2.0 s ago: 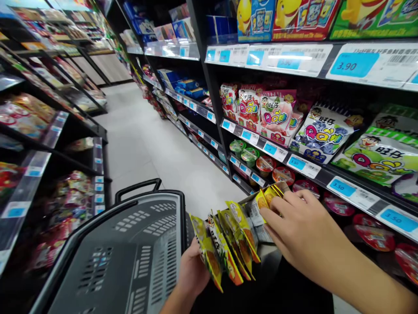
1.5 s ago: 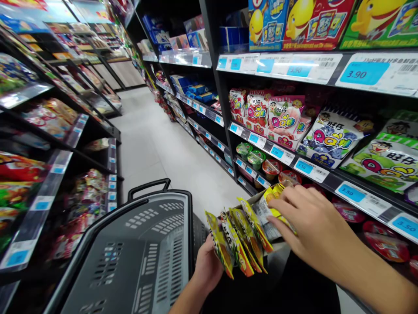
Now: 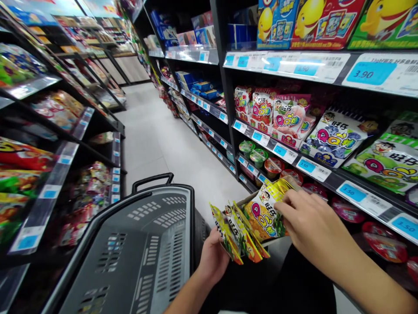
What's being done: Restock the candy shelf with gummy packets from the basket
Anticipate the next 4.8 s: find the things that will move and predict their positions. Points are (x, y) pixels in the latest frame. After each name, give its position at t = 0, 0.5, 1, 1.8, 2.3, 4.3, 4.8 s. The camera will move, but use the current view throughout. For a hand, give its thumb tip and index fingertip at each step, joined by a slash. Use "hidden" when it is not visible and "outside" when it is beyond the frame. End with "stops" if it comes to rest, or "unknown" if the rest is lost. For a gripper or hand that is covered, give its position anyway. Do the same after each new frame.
left hand: (230, 236)/(230, 225) (230, 237)/(232, 223) (230, 238)/(231, 226) (233, 237)/(234, 221) (234, 234)/(232, 215) unknown
right hand: (292, 218)/(278, 219) (257, 229)/(251, 222) (279, 214)/(268, 220) (268, 224)/(249, 223) (269, 224)/(273, 237) unknown

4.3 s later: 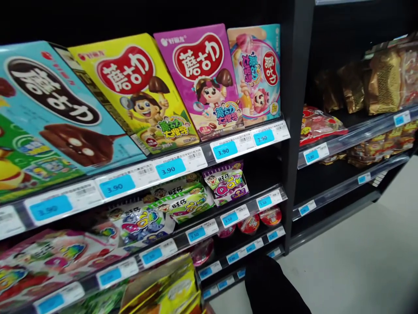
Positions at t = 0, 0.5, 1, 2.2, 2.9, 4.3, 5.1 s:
cardboard display box of yellow gummy packets: hidden hidden (286, 223) (262, 187) (262, 185) (258, 171) (258, 169)

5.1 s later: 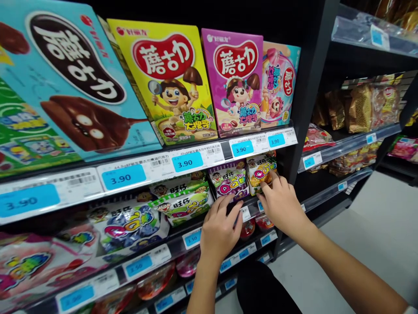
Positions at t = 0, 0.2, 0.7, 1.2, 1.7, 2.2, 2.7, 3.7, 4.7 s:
left hand: (238, 211)/(242, 201) (238, 211)/(242, 202) (237, 206)/(236, 197) (238, 208)/(238, 199) (238, 208)/(237, 198) (238, 209)/(236, 195) (205, 218)/(209, 209) (200, 215)/(197, 207) (195, 218)/(200, 214)
right hand: (261, 192)/(262, 185) (256, 191)/(261, 186) (255, 185)/(259, 180) (255, 183)/(259, 179) (255, 186)/(259, 184) (261, 188)/(261, 189) (251, 192)/(251, 189) (230, 199)/(230, 200) (228, 201)/(229, 200)

